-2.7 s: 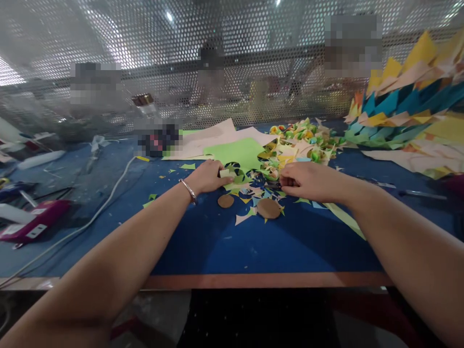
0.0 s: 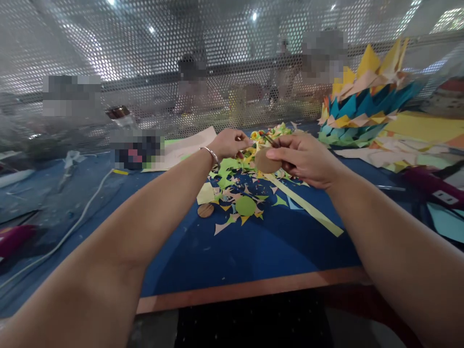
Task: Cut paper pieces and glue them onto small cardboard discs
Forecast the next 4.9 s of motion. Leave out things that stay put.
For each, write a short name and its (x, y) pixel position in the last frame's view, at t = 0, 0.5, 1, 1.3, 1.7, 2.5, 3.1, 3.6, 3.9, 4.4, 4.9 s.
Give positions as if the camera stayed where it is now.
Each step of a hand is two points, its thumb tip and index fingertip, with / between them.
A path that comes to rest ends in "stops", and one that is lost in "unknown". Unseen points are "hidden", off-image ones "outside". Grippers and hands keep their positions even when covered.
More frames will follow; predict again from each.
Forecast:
large cardboard disc: (268, 159) (268, 193) (267, 193) (265, 194) (262, 194) hidden hidden hidden hidden hidden hidden
small green paper cutout: (246, 206) (246, 206) (243, 209) (209, 166) (219, 183) (227, 179) (227, 177) (228, 182) (230, 183) (230, 186) (231, 189)
dark red thread snips: (273, 142) (265, 179) (266, 179) (265, 183) hidden hidden hidden hidden hidden hidden hidden
left hand: (251, 147)/(251, 146) (226, 173)/(230, 172) (240, 200)/(241, 197) (210, 160)/(210, 157) (217, 176)/(212, 170) (228, 188)/(223, 170) (227, 181)/(221, 166) (232, 187)/(228, 192) (232, 188)/(228, 194) (229, 195)/(224, 200) (230, 194)/(220, 201)
right hand: (264, 155)/(274, 161) (261, 188)/(280, 187) (260, 189)/(274, 186) (262, 192)/(269, 188) (252, 186)/(252, 176) (234, 187)/(238, 189) (227, 187)/(239, 182) (230, 189)/(239, 186) (230, 192)/(239, 191) (238, 192)/(241, 195) (237, 194)/(244, 196)

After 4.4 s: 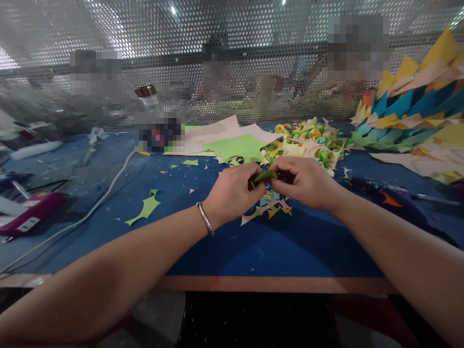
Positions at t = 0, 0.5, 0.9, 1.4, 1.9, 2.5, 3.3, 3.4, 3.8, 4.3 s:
small green paper cutout: (264, 176) (265, 178) (265, 180) (262, 181) (259, 184) (260, 193) (258, 174) stops
left hand: (260, 185)/(256, 190) (262, 184)/(252, 190) (259, 189)/(246, 192) (257, 190)/(243, 194) (249, 194)/(238, 197) (259, 197)/(260, 197) (256, 176)/(257, 172) (258, 173)/(261, 173) (268, 180)/(266, 175) (265, 181)/(264, 184)
right hand: (271, 183)/(274, 187) (270, 184)/(278, 188) (268, 187)/(277, 191) (269, 189)/(276, 192) (270, 188)/(275, 191) (272, 192)/(275, 193) (267, 179)/(267, 183) (267, 178)/(269, 182) (267, 178)/(271, 181) (265, 180)/(266, 177)

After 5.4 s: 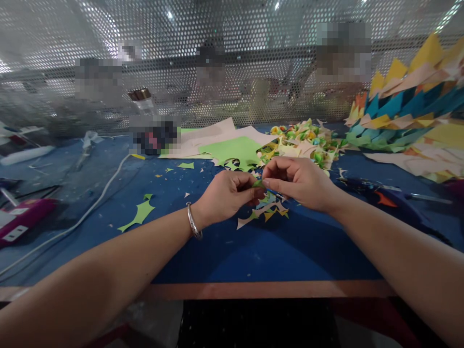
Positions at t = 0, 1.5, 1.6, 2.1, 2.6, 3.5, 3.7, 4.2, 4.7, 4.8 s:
small green paper cutout: (259, 184) (248, 207) (248, 207) (248, 207) (247, 206) (226, 213) stops
dark red thread snips: hidden hidden hidden (306, 197) (306, 197) (304, 181) (301, 177) (304, 158) (314, 152) (314, 146)
light green paper sheet: (233, 151) (233, 151) (233, 151) (233, 151) (233, 151) (233, 151) (233, 151) (233, 148) (246, 134) (259, 146)
left hand: (264, 192)/(262, 199) (207, 170)/(208, 168) (205, 169)/(206, 166) (228, 209)/(221, 203) (257, 203)/(247, 196) (240, 192)/(231, 195) (239, 178)/(237, 175) (218, 155)/(214, 156) (227, 164)/(224, 162) (236, 179)/(235, 179)
right hand: (260, 185)/(267, 185) (269, 187)/(271, 188) (274, 183)/(277, 186) (284, 187)/(291, 192) (290, 192)/(296, 190) (299, 180)/(308, 182) (294, 174)/(305, 177) (295, 158)/(303, 157) (296, 135)/(295, 149) (291, 136)/(287, 153)

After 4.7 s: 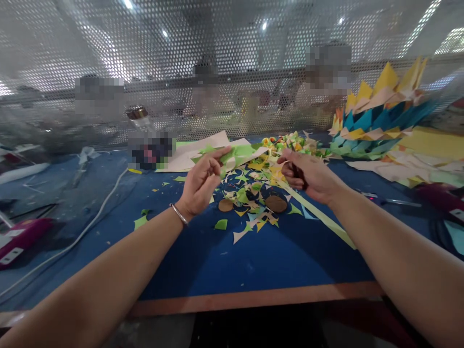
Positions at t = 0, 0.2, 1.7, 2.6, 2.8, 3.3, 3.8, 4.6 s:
small cardboard disc: (225, 205) (225, 205) (225, 207) (239, 180) (240, 180) (237, 184) (235, 184) (233, 182)
dark red thread snips: (294, 169) (293, 165) (236, 204) (258, 174) (259, 174) (256, 177) stops
light green paper sheet: (236, 155) (247, 165) hidden (229, 169) (229, 169) (227, 170) (227, 169) (227, 165)
left hand: (220, 180)/(217, 179) (228, 194)/(228, 195) unknown
right hand: (280, 152)/(281, 164) (276, 154)/(275, 168) (230, 211)/(230, 203) (245, 174)/(247, 181) (246, 174)/(250, 182) (242, 180)/(249, 183) (242, 179)/(249, 182) (239, 182)/(247, 184)

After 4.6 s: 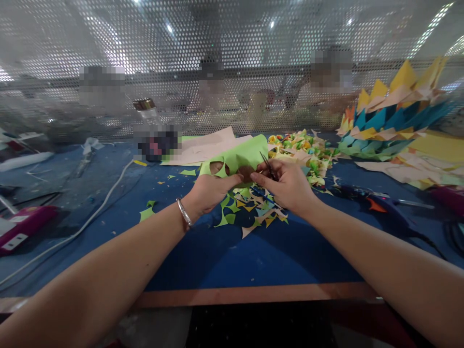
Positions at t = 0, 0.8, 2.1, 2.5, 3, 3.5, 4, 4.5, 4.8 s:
small cardboard disc: (245, 174) (237, 167) (247, 170) (247, 171) (247, 173) (243, 172) (254, 170) (255, 167) (245, 170)
dark red thread snips: (270, 168) (265, 174) (267, 174) (268, 174) (268, 174) (268, 169) (275, 165) (278, 160) (265, 167)
light green paper sheet: (239, 158) (232, 150) (244, 152) (246, 152) (248, 152) (245, 153) (250, 156) (246, 159) (235, 160)
left hand: (245, 176)/(234, 175) (240, 163)/(235, 161) (252, 167)/(251, 167) unknown
right hand: (250, 175)/(257, 177) (256, 164)/(261, 179) (255, 168)/(263, 186) (255, 169)/(264, 189) (255, 169)/(263, 188) (252, 173)/(262, 181) (256, 169)/(264, 173) (258, 167)/(267, 170) (249, 173)/(260, 180)

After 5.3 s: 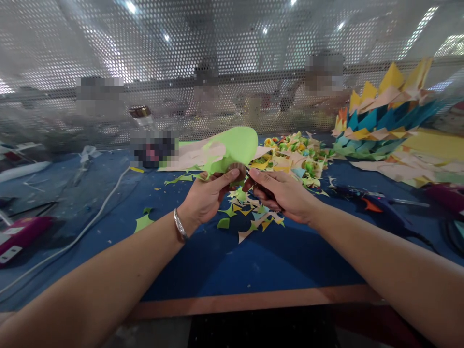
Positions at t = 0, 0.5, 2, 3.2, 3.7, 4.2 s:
small cardboard disc: (236, 173) (239, 175) (239, 179) (241, 182) stops
light green paper sheet: (232, 149) (238, 159) (232, 165) (245, 159) (246, 157) (242, 167)
left hand: (245, 172)/(240, 168) (246, 175)/(243, 169) (250, 181)/(246, 179) (249, 184)/(246, 182) (250, 188)/(247, 184) (248, 189)/(246, 186)
right hand: (249, 168)/(249, 190) (249, 169)/(252, 194) (247, 174)/(261, 195) (247, 180)/(259, 196) (246, 184)/(259, 197) (246, 185)/(261, 197)

